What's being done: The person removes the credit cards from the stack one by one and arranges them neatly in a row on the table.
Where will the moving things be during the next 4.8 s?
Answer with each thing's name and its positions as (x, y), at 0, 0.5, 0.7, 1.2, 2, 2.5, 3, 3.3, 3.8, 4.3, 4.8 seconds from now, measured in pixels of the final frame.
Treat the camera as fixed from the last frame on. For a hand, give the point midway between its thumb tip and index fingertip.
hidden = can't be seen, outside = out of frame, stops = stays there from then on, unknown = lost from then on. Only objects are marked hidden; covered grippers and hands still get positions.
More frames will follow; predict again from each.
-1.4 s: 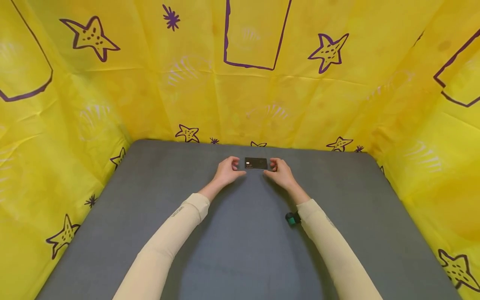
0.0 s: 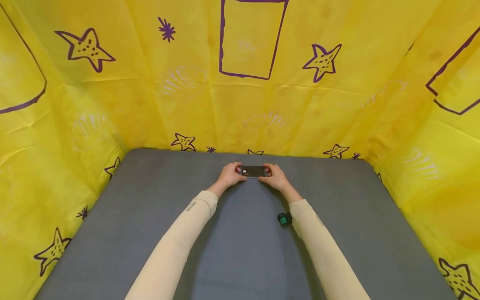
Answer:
black credit card: (253, 171) (253, 171) (253, 171) (253, 171) (251, 171) (247, 174) (241, 181) (236, 185) (225, 193) (214, 203) (200, 213)
left hand: (241, 171) (242, 172) (242, 172) (242, 171) (240, 170) (236, 174) (229, 181) (223, 186) (212, 194) (200, 205) (186, 215)
right hand: (259, 172) (258, 173) (258, 172) (258, 171) (258, 172) (255, 175) (248, 182) (244, 187) (234, 195) (224, 205) (210, 215)

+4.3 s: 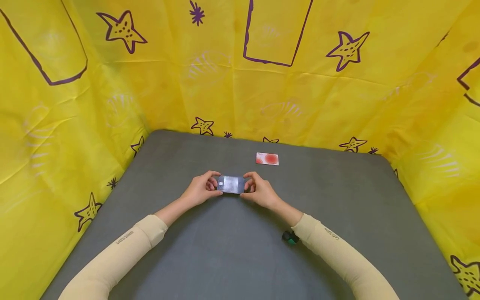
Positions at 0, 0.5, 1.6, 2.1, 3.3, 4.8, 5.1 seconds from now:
black credit card: (231, 184) (217, 192) (196, 196) (194, 191) (193, 188) stops
left hand: (218, 186) (204, 194) (182, 198) (180, 194) (179, 190) (215, 190) (224, 191)
right hand: (240, 188) (226, 196) (206, 200) (202, 195) (201, 192) (228, 192) (234, 193)

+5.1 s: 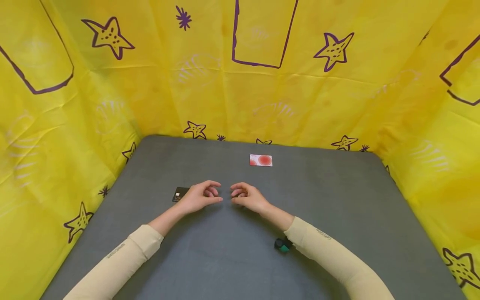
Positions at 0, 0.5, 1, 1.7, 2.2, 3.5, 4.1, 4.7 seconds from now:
left hand: (218, 194) (233, 192) (243, 185) (249, 173) (250, 169) (250, 162) stops
right hand: (228, 195) (239, 193) (249, 188) (261, 179) (265, 172) (267, 163) stops

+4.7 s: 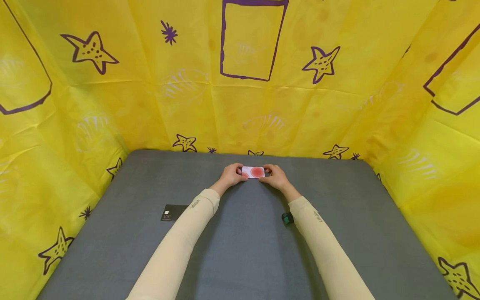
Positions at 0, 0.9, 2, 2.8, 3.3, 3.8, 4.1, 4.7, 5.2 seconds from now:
red and white credit card: (253, 172) (254, 172) (254, 175) (249, 183) (245, 189) (241, 195) (239, 200) (228, 208) (221, 213)
left hand: (242, 173) (243, 172) (242, 175) (237, 183) (233, 189) (228, 196) (226, 201) unknown
right hand: (259, 174) (260, 173) (260, 177) (257, 185) (253, 192) (249, 198) (247, 202) (237, 211) (230, 216)

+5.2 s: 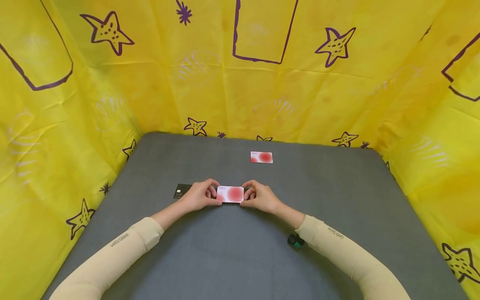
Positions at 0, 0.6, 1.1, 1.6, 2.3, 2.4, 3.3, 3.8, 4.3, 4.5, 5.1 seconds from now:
red and white credit card: (230, 194) (223, 195) (217, 194) (217, 192) (216, 192) (216, 192) (217, 193) (218, 193) (223, 195) stops
left hand: (217, 197) (208, 198) (204, 196) (203, 195) (202, 194) (202, 195) (203, 194) (210, 192) (218, 190) (221, 189) (236, 184)
right hand: (239, 198) (231, 200) (226, 198) (224, 197) (223, 197) (223, 197) (224, 196) (225, 196) (230, 196) (234, 194) (248, 189)

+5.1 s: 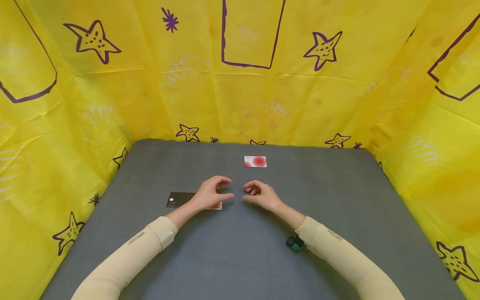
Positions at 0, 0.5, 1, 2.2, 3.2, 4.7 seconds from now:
left hand: (229, 190) (237, 186) (240, 180) (244, 168) (244, 164) (245, 163)
right hand: (241, 194) (249, 188) (254, 183) (261, 168) (261, 164) (260, 163)

